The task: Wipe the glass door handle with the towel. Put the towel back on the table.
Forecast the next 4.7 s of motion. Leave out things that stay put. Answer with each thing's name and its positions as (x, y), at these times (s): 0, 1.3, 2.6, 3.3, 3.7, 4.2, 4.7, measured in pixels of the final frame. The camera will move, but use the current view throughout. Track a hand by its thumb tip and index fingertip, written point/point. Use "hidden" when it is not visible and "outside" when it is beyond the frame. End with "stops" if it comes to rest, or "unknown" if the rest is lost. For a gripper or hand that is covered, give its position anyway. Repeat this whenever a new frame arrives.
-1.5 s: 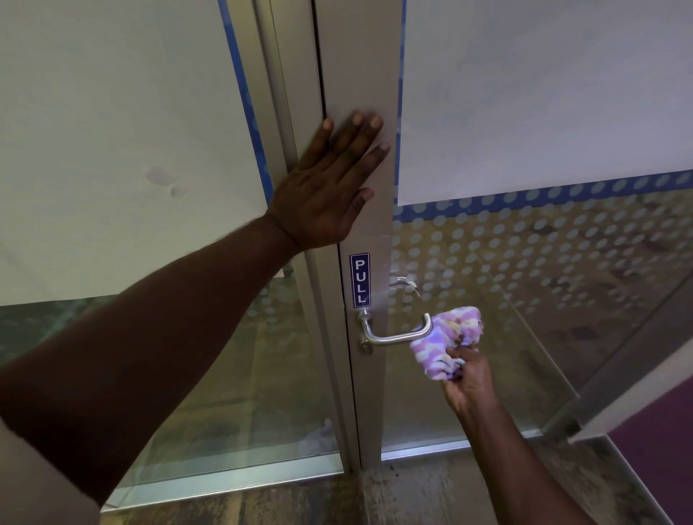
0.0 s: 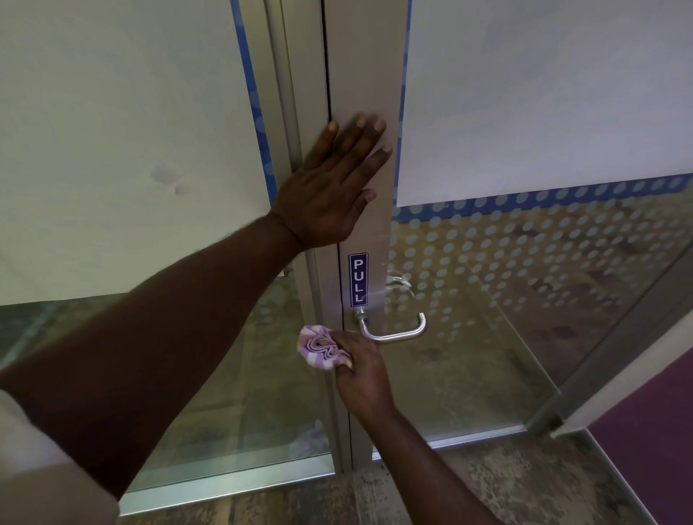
pink and purple patterned towel: (322, 347) (437, 379) (432, 336) (544, 438) outside hidden hidden
left hand: (369, 181)/(375, 134) (412, 371)/(421, 353) (441, 319)/(467, 343) (530, 453)/(557, 425) outside/(571, 455) unknown
right hand: (343, 364)/(327, 338) (470, 391)/(441, 349) (419, 446)/(462, 367) (666, 524)/outside unknown

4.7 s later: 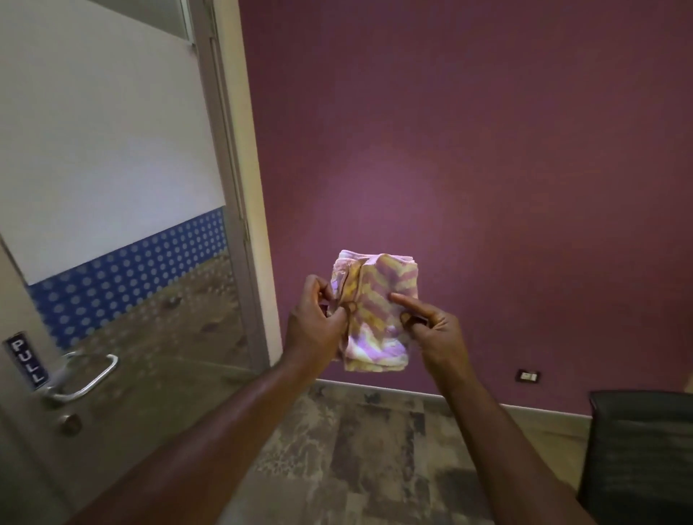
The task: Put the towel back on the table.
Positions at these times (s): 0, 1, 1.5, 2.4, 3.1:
pink and purple patterned towel: (375, 311) (626, 397) (622, 475) outside outside
left hand: (346, 308)/(340, 299) (606, 422)/(614, 364) (602, 460)/(588, 436) outside outside
right hand: (407, 323)/(396, 297) (643, 426)/(637, 385) (651, 490)/(653, 474) outside outside

